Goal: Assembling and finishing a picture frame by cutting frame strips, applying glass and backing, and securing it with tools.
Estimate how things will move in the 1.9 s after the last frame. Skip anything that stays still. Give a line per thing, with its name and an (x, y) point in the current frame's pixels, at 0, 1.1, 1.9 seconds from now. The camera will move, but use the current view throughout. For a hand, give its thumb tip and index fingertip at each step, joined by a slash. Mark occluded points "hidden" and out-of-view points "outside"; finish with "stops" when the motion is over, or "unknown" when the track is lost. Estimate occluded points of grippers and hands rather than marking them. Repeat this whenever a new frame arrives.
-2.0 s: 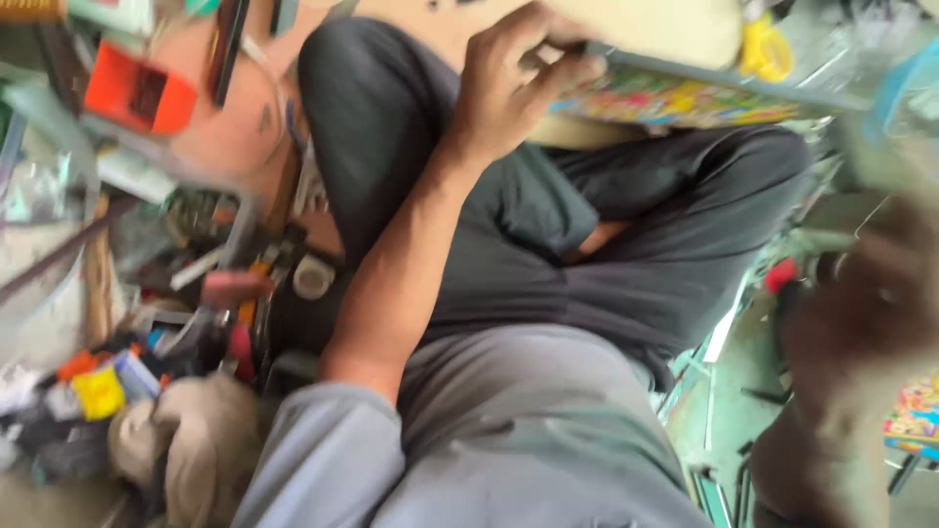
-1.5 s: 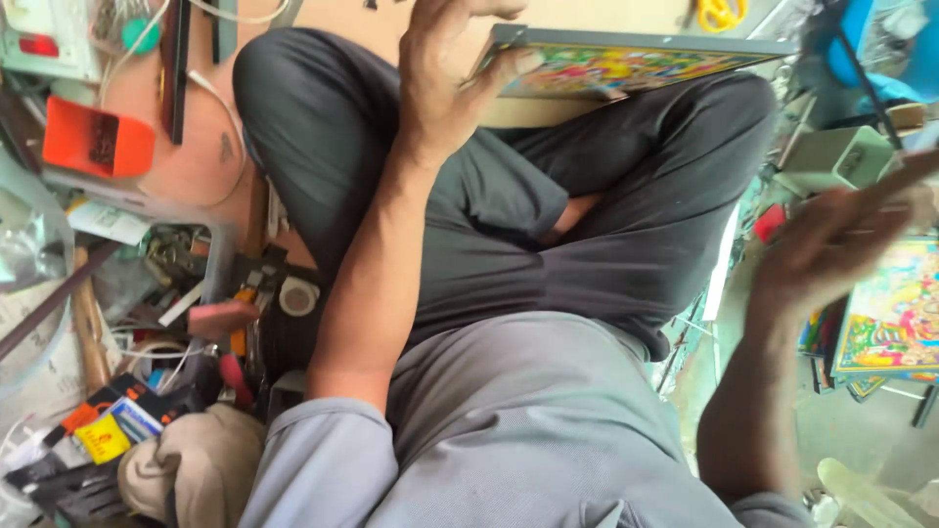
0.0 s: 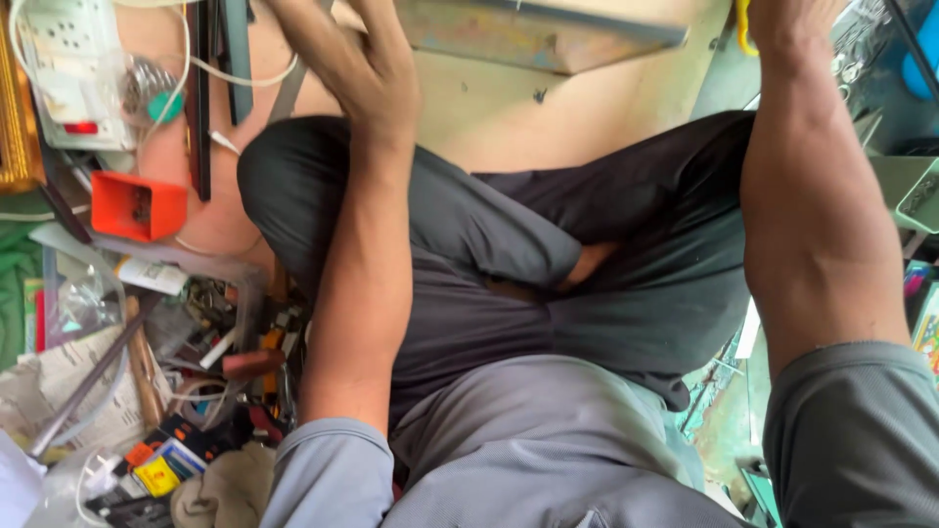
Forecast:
black-edged picture frame with colorful print: (528, 32) (454, 52) (437, 46)
small black corner piece: hidden (621, 102) (584, 94)
left hand: outside (593, 121)/(549, 65) (582, 113)/(552, 70)
right hand: outside (621, 113)/(636, 89) (586, 109)/(608, 78)

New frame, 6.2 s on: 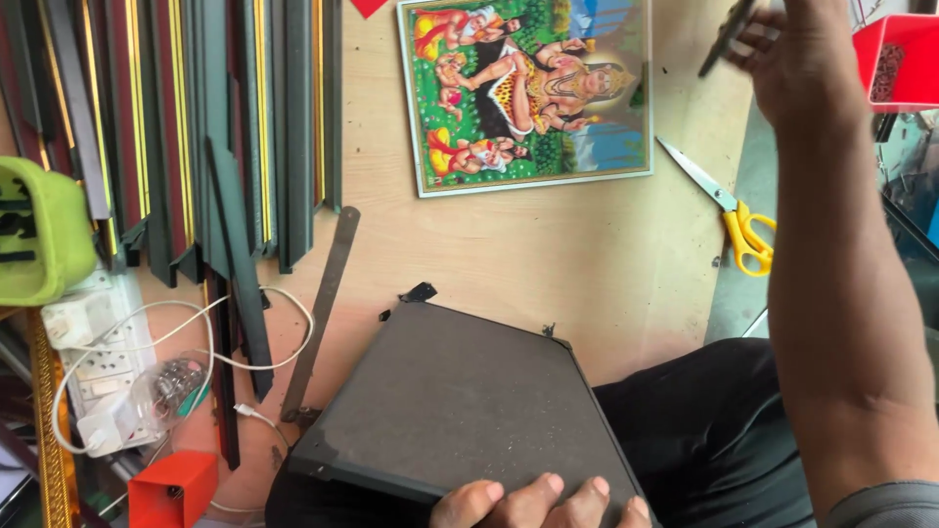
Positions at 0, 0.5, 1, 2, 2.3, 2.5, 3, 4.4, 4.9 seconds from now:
black-edged picture frame with colorful print: hidden hidden (490, 435) outside outside outside outside (433, 510) (422, 506)

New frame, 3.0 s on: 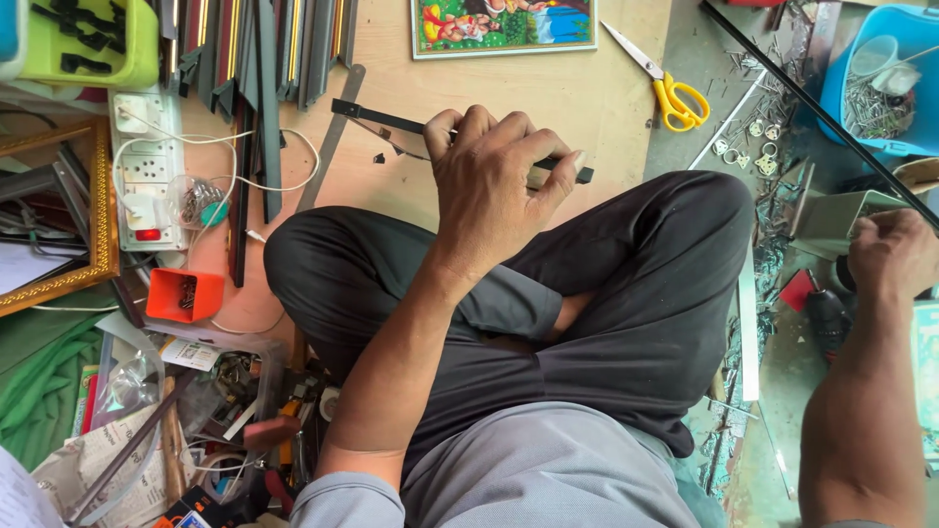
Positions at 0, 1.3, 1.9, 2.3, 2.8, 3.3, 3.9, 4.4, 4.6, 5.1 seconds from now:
wooden-handled hammer: (717, 384) hidden hidden hidden hidden hidden hidden hidden hidden (783, 311)
left hand: (578, 161)/(561, 159) (596, 186)/(575, 132) (589, 187)/(563, 156) (601, 189)/(573, 155) (595, 189)/(569, 148) (594, 192)/(577, 149) (592, 189)/(574, 164) (595, 184)/(576, 159) (601, 182)/(575, 158) (602, 186)/(576, 160)

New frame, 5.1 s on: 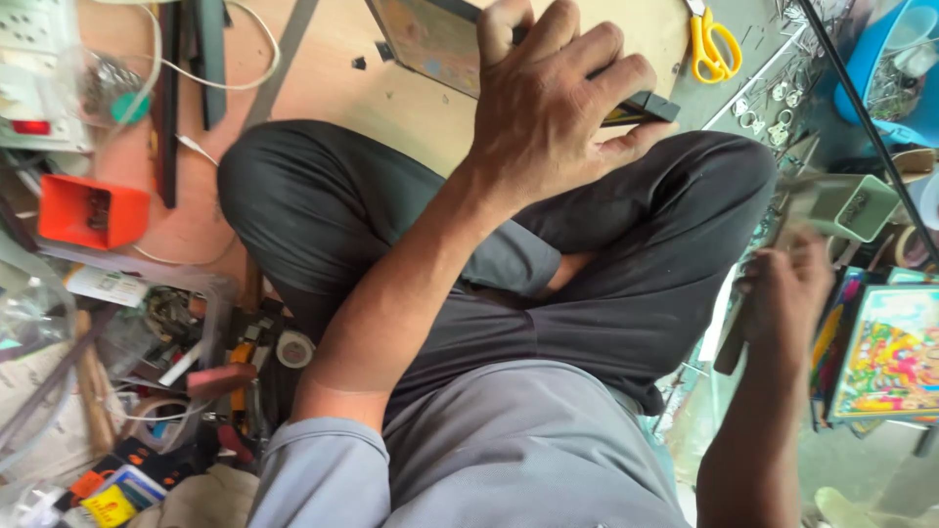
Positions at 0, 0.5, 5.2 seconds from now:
wooden-handled hammer: (766, 271) (818, 133) hidden
left hand: (657, 123)/(637, 85) (676, 122)/(645, 79) unknown
right hand: (769, 253)/(791, 223) (813, 221)/(830, 152) unknown

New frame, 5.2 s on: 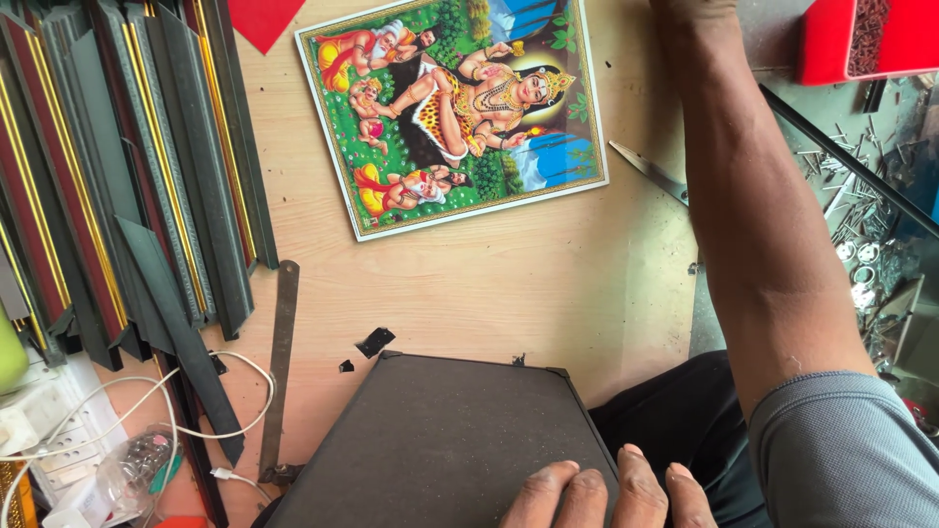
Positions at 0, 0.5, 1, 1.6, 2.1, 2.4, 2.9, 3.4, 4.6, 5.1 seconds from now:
black-edged picture frame with colorful print: hidden (440, 432) (447, 499) (506, 514) (489, 521) (490, 527) (681, 401) (660, 444) (561, 490) (608, 482)

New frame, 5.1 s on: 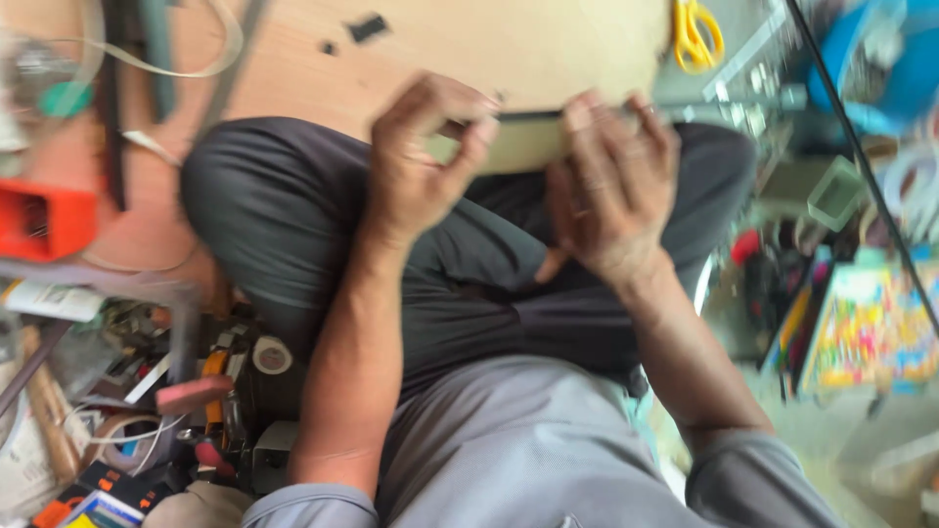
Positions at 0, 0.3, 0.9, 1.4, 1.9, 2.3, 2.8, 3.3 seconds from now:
black-edged picture frame with colorful print: (631, 117) (659, 100) (657, 106) (616, 124) (602, 113) (590, 98) (626, 88) (604, 30)
wooden-handled hammer: hidden hidden (802, 179) (626, 153) (711, 144) (744, 157) (864, 202) (706, 261)
left hand: (487, 117)/(489, 111) (509, 103)/(513, 99) (491, 96)/(494, 91) (482, 116)/(479, 115) (483, 112)/(479, 104) (476, 107)/(464, 92) (508, 69)/(504, 52) outside
right hand: (572, 155)/(576, 112) (814, 179)/(857, 153) (752, 233)/(760, 227) (675, 220)/(693, 179) (697, 226)/(693, 195) (637, 211)/(638, 172) (812, 234)/(835, 225) (745, 272)/(771, 264)

